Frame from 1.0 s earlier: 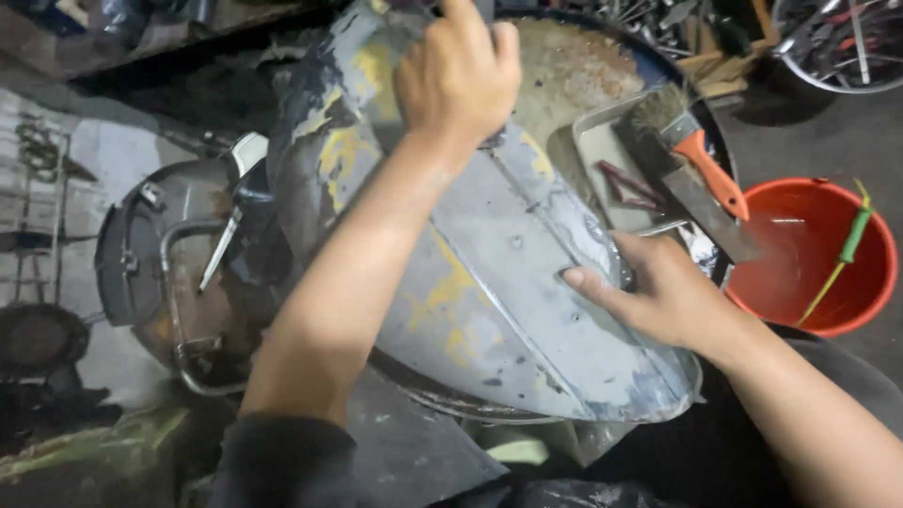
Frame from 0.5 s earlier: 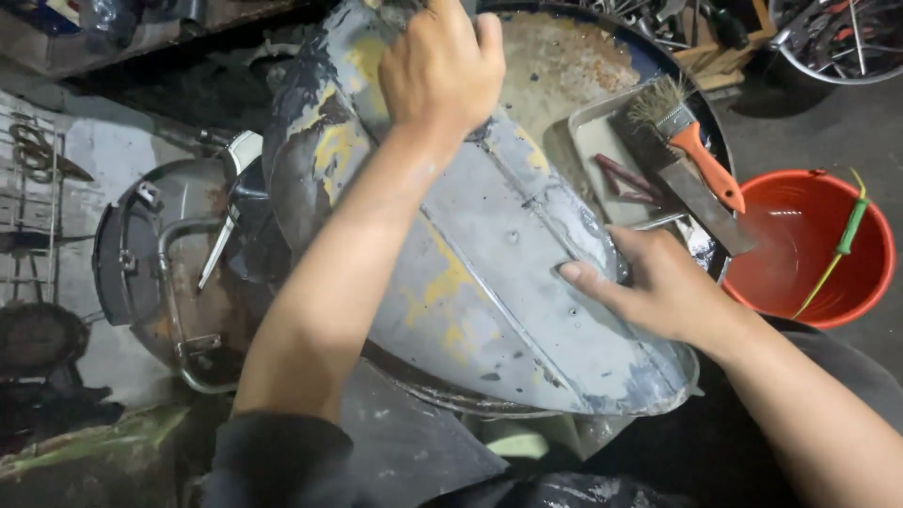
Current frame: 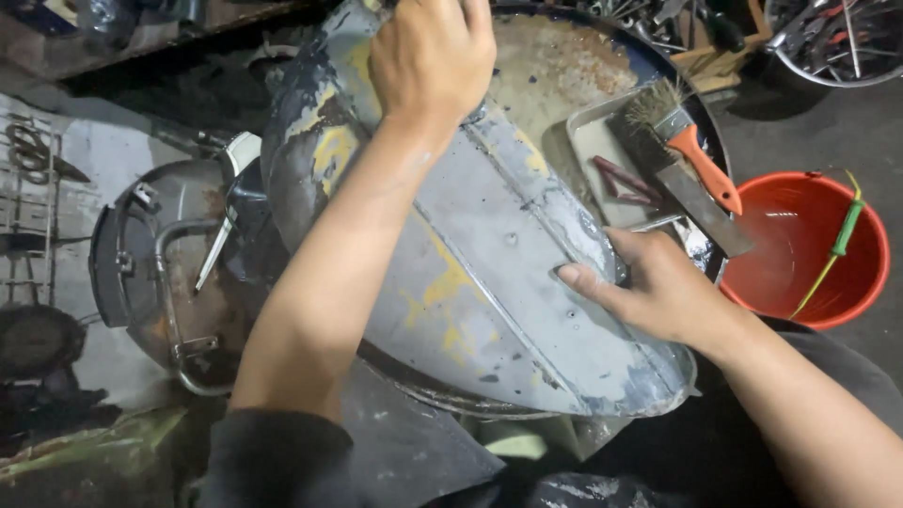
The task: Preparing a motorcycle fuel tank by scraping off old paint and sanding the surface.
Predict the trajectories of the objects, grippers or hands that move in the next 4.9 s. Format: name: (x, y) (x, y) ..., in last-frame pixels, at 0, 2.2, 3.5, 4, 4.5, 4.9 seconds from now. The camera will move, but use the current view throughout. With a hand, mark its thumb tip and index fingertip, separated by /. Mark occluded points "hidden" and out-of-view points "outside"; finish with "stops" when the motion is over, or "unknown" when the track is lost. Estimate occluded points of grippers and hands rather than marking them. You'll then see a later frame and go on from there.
paint scraper with dark grey handle: (460, 49) (461, 43) (473, 65) (465, 56) (470, 55) (467, 46)
left hand: outside/(463, 9) outside (485, 4)/(466, 35) outside/(460, 17) (488, 1)/(464, 18) outside/(464, 17)
right hand: (569, 276)/(588, 274) (569, 273)/(605, 280) (570, 276)/(590, 275) (569, 275)/(593, 276) (570, 274)/(583, 270) (567, 274)/(620, 285)

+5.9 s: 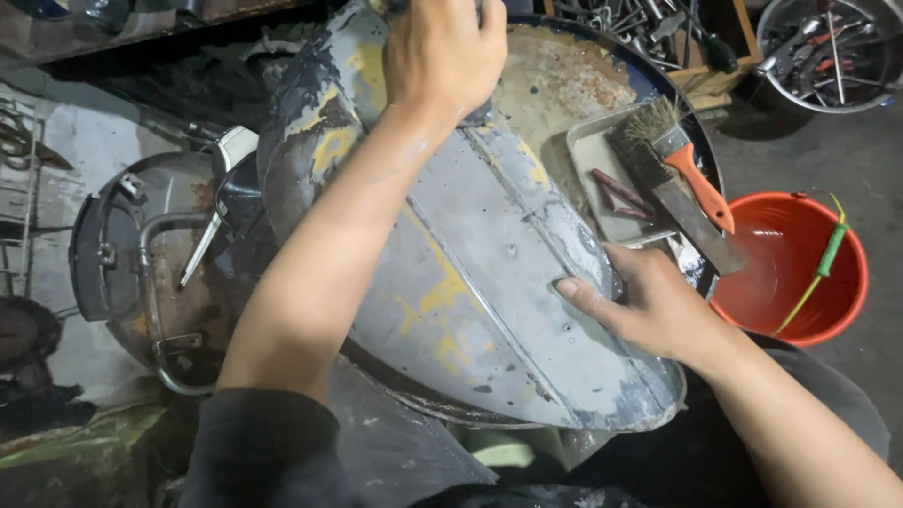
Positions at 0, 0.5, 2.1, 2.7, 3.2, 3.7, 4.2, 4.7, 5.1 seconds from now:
paint scraper with dark grey handle: (474, 51) (481, 62) hidden (496, 68) (465, 60) (463, 61) (468, 59) (476, 64) (462, 58)
left hand: outside/(476, 5) (495, 12)/(479, 13) unknown

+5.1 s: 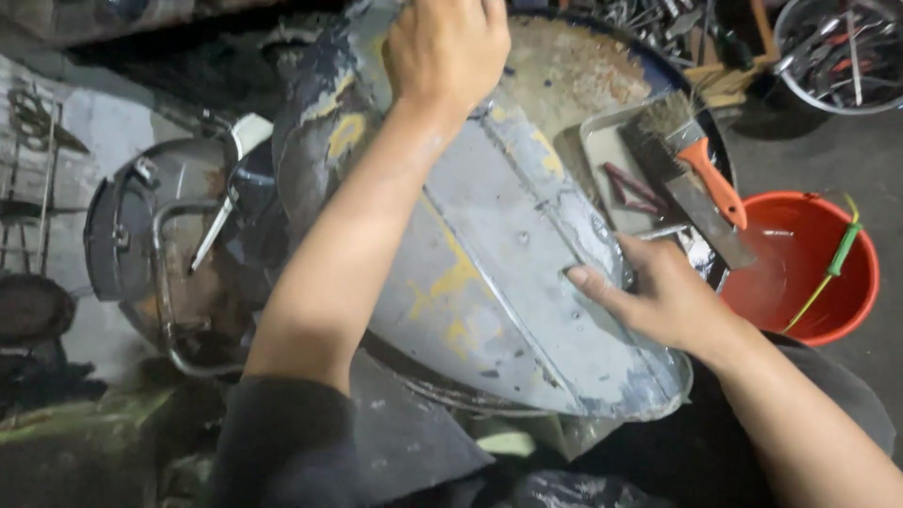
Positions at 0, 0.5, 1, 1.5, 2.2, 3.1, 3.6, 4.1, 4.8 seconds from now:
paint scraper with dark grey handle: (478, 45) (478, 49) (485, 64) (483, 51) (491, 63) (490, 63) (477, 45) (479, 43) (483, 53)
left hand: outside outside outside/(476, 28) outside (500, 2)/(480, 30) (490, 4)/(483, 38) outside outside (493, 5)/(472, 12)
right hand: (574, 277)/(627, 288) (575, 277)/(628, 288) (575, 276)/(621, 287) (574, 275)/(609, 284) (574, 276)/(629, 287) (573, 277)/(618, 287) stops

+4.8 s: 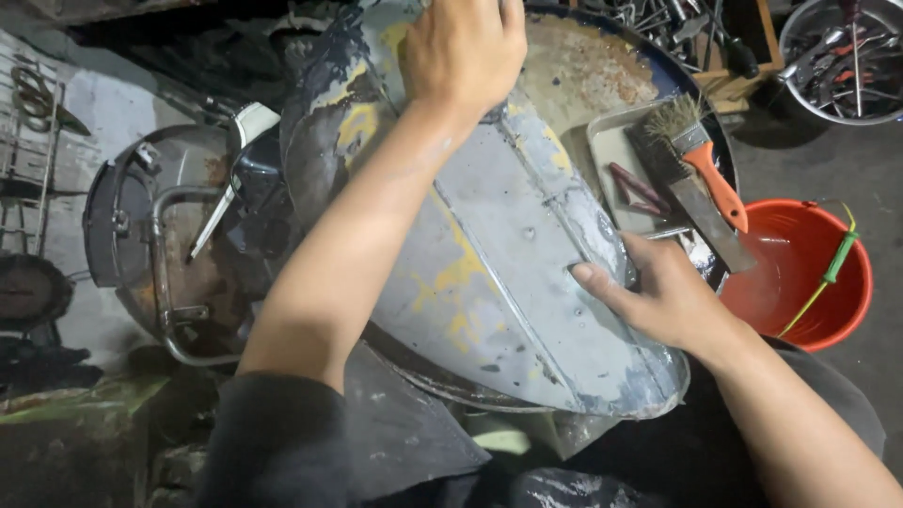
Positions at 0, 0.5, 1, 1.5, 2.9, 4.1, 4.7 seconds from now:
grey metal tank shell with yellow paint patches: (484, 229) (482, 232) (482, 229) (481, 223) (472, 214) (482, 216) (483, 214)
paint scraper with dark grey handle: (494, 48) (506, 65) (494, 36) (467, 22) (414, 105) (487, 95) (474, 88)
left hand: (506, 1)/(485, 8) (513, 1)/(498, 34) outside/(487, 5) outside (466, 107)/(415, 86) (514, 106)/(484, 95) (506, 108)/(461, 68)
right hand: (579, 273)/(618, 283) (576, 272)/(618, 281) (577, 272)/(612, 284) (577, 273)/(615, 273) (599, 231)/(598, 182) (553, 291)/(590, 214) (554, 289)/(590, 211)

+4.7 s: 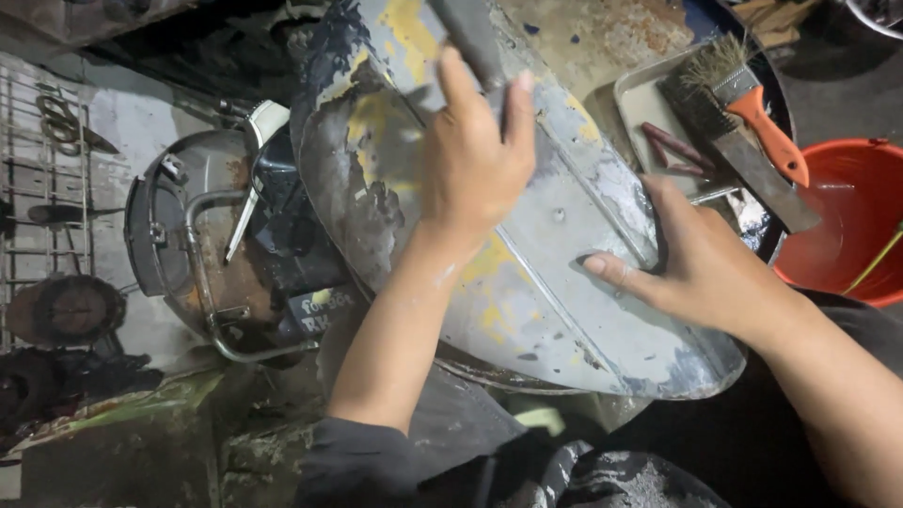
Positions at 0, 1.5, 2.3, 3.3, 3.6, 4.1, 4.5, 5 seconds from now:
paint scraper with dark grey handle: (487, 68) (488, 87) (489, 89) (529, 98) (503, 90) (517, 104) (561, 138) (572, 144)
left hand: (524, 85)/(471, 46) (517, 91)/(489, 77) (524, 95)/(499, 80) (557, 109)/(538, 101) (548, 104)/(518, 96) (558, 125)/(528, 121) (603, 164)/(556, 145) (611, 174)/(565, 148)
right hand: (590, 275)/(625, 187) (592, 276)/(625, 204) (592, 277)/(621, 198) (592, 275)/(625, 196) (592, 277)/(625, 198) (591, 279)/(627, 196) (591, 298)/(624, 201) (589, 303)/(623, 193)

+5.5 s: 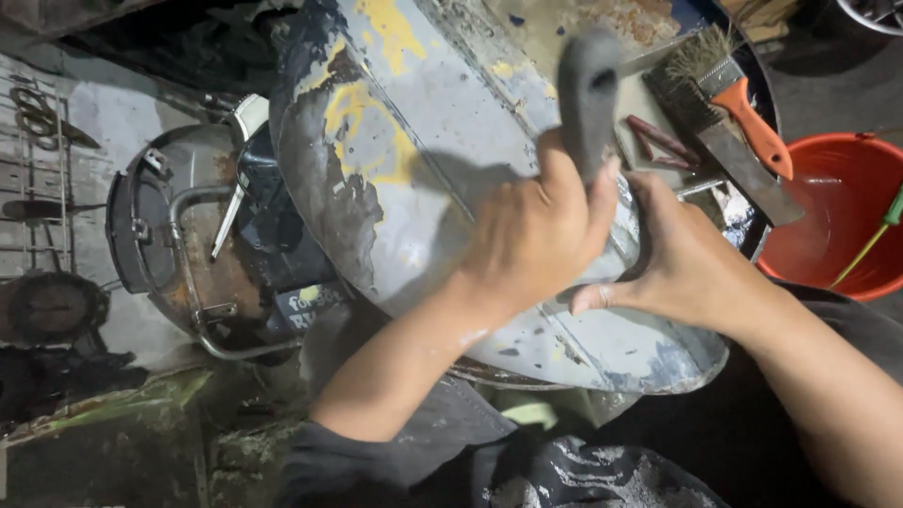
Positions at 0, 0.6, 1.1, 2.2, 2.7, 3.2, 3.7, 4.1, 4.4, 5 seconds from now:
grey metal tank shell with yellow paint patches: (487, 192) (488, 191) (489, 190) (493, 190) (495, 190) (493, 189) (491, 189) (497, 197) (504, 206) (512, 202)
paint scraper with dark grey handle: (590, 144) (563, 127) (554, 125) (571, 129) (548, 118) (535, 107) (547, 103) (472, 110) (335, 122) (338, 146)
left hand: (615, 174)/(570, 181) (599, 160)/(547, 163) (597, 154)/(555, 138) (597, 152)/(557, 138) (580, 144)/(538, 113) (588, 129)/(541, 96) (605, 138)/(541, 151) (532, 120)/(481, 89) (355, 112)/(348, 102) (384, 146)/(344, 129)
right hand: (580, 312)/(609, 177) (603, 339)/(660, 256) (600, 338)/(654, 254) (597, 338)/(654, 259) (598, 339)/(656, 258) (597, 340)/(657, 259) (596, 338)/(654, 259) (595, 321)/(640, 233) (602, 238)/(649, 157) (622, 183)/(639, 112)

